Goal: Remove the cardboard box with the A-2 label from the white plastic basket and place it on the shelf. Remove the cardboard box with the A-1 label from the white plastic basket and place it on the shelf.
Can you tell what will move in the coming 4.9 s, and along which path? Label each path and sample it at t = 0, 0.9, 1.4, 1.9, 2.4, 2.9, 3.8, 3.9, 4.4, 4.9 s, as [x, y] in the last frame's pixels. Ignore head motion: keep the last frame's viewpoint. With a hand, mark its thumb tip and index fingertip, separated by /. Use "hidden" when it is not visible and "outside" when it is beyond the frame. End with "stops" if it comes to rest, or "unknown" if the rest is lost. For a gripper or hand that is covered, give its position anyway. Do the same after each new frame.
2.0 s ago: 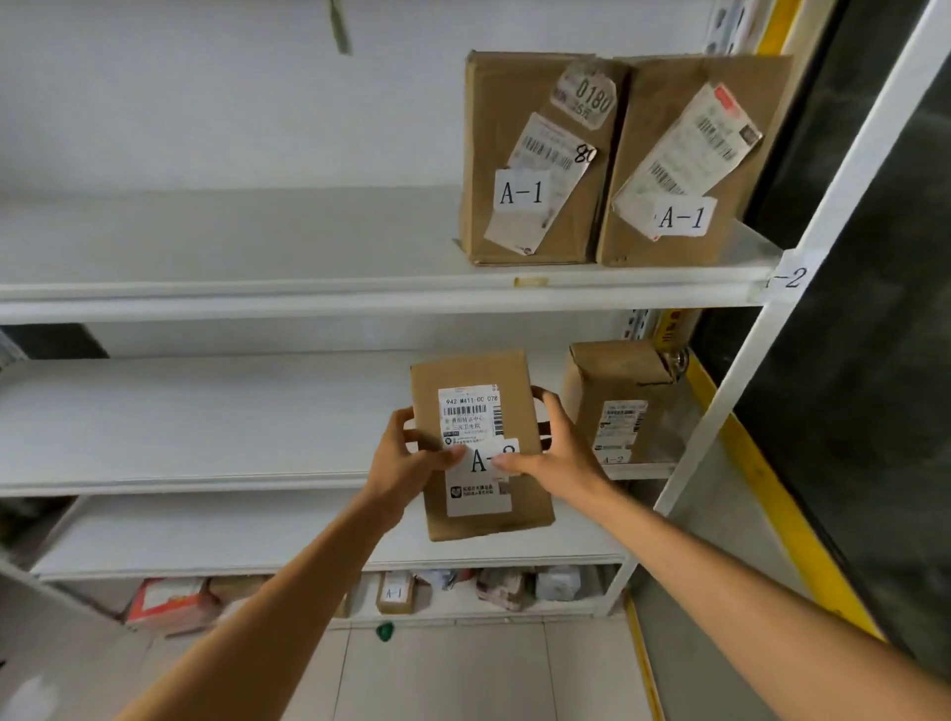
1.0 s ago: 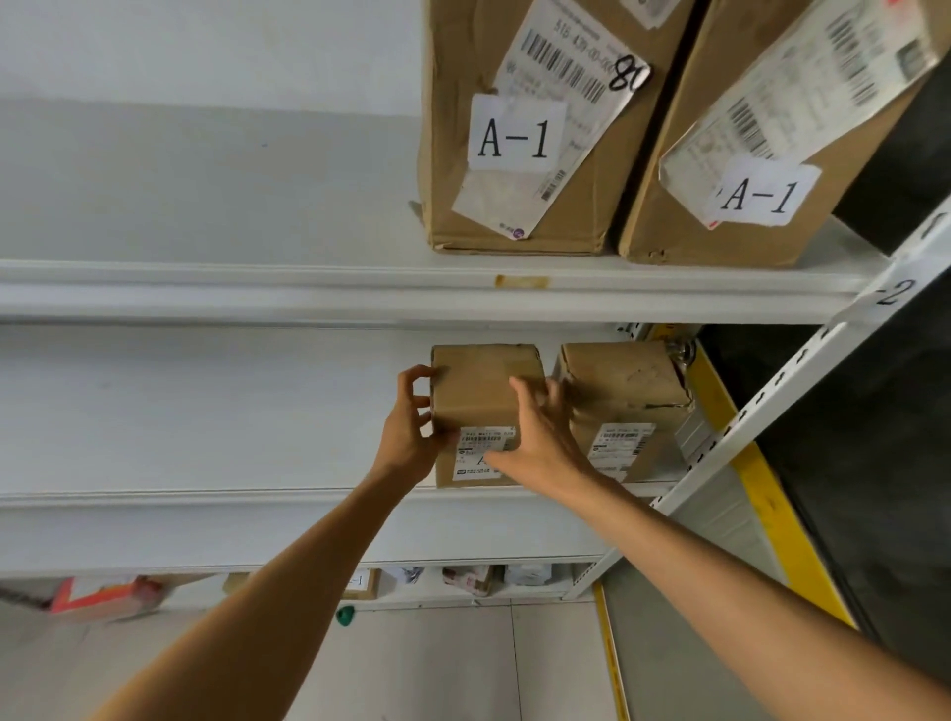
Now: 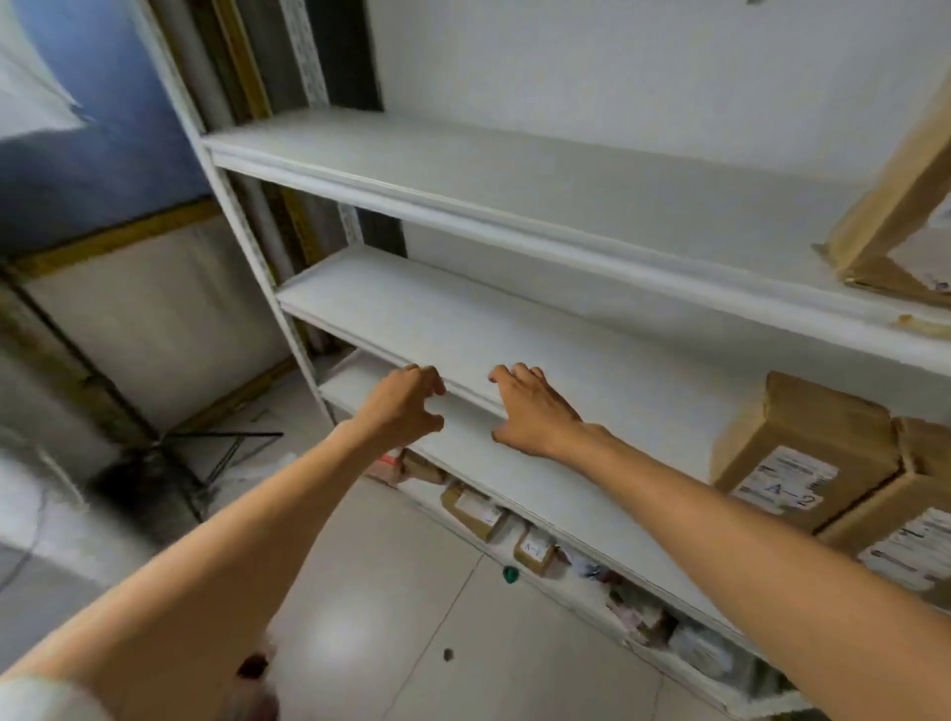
right hand: [500, 427]/[495, 382] outside unknown

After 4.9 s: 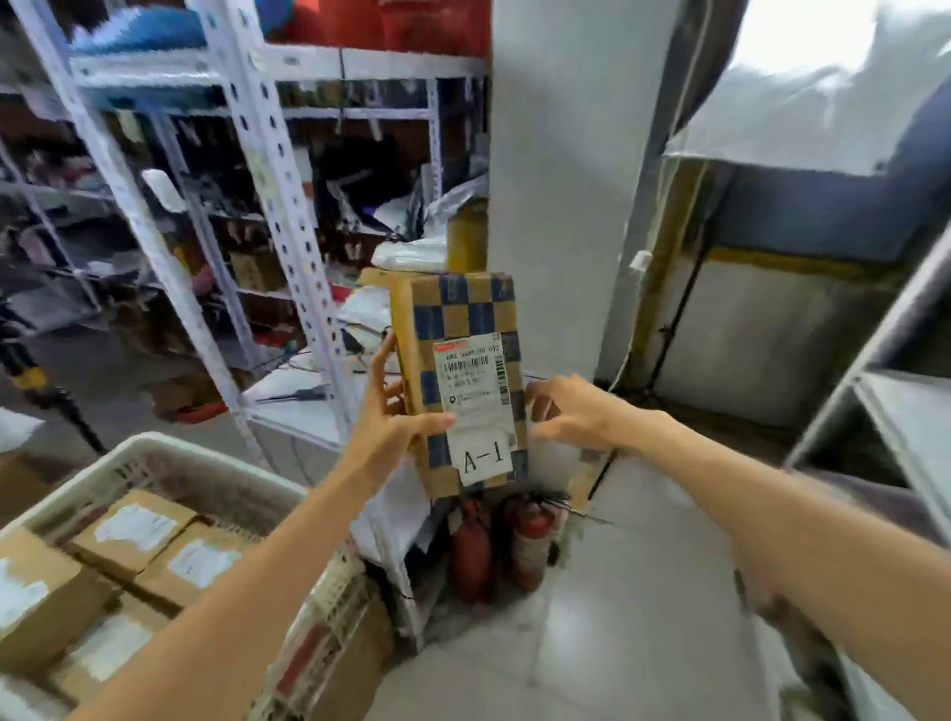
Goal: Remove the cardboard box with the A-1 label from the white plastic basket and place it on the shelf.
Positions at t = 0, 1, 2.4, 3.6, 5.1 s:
blue checkered cardboard box labeled A-1: [461, 384] outside hidden hidden hidden
left hand: [456, 426]/[407, 338] outside unknown
right hand: [518, 432]/[515, 410] outside unknown

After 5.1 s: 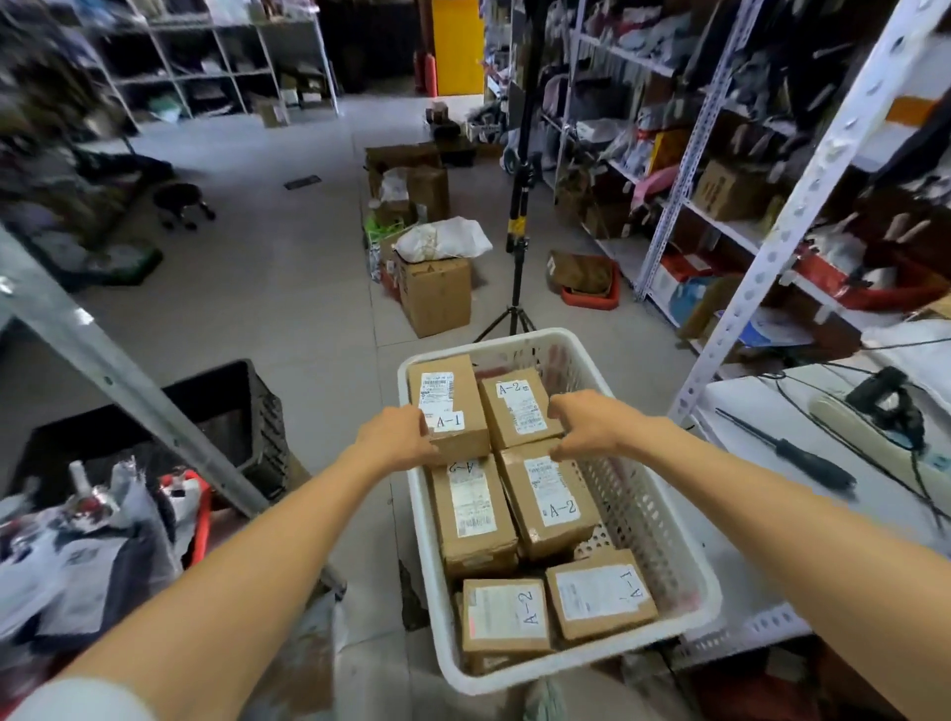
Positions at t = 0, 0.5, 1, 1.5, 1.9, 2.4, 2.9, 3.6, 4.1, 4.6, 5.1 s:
plain brown cardboard box labeled A-1: [447, 406] [447, 406] [451, 396] [485, 432] [495, 418] [516, 349] [535, 383] outside hidden hidden hidden
left hand: [436, 450]/[426, 440] [430, 420]/[412, 408] [445, 426]/[425, 394] [475, 454]/[450, 411] [489, 446]/[445, 392] [501, 390]/[455, 299] [509, 435]/[461, 292] outside unknown
right hand: [547, 450]/[549, 414] [496, 405]/[497, 385] [470, 422]/[482, 393] [491, 450]/[513, 416] [507, 444]/[528, 388] [527, 389]/[566, 304] [529, 450]/[632, 325] outside unknown

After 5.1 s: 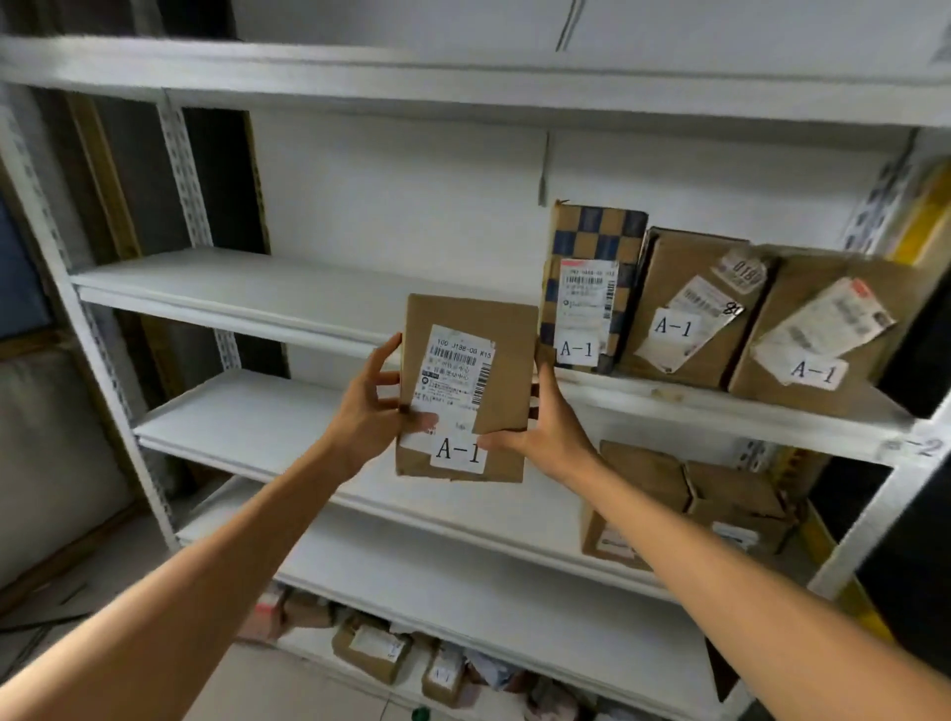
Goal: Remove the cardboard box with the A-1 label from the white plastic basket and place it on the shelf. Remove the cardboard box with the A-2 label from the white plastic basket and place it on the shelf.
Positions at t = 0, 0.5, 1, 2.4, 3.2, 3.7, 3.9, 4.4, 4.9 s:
plain brown cardboard box labeled A-1: [467, 388] [448, 259] [449, 263] hidden hidden hidden hidden hidden hidden
left hand: [428, 424]/[408, 339] [422, 311]/[412, 252] [439, 317]/[428, 273] outside unknown
right hand: [474, 444]/[529, 343] [458, 321]/[514, 241] [484, 326]/[512, 285] outside unknown

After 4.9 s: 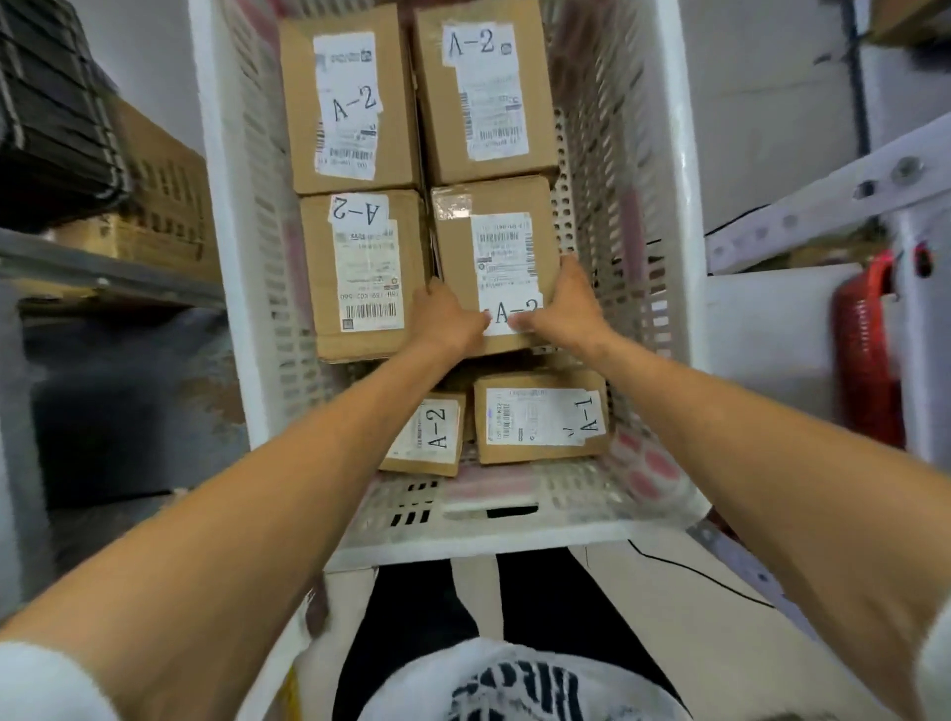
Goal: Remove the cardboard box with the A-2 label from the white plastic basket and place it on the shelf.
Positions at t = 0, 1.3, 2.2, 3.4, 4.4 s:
taped brown cardboard box labeled A-2: [498, 265] [529, 179] outside hidden outside
left hand: [486, 315]/[449, 286] [447, 329]/[353, 31] unknown
right hand: [512, 325]/[546, 269] [490, 314]/[698, 68] unknown

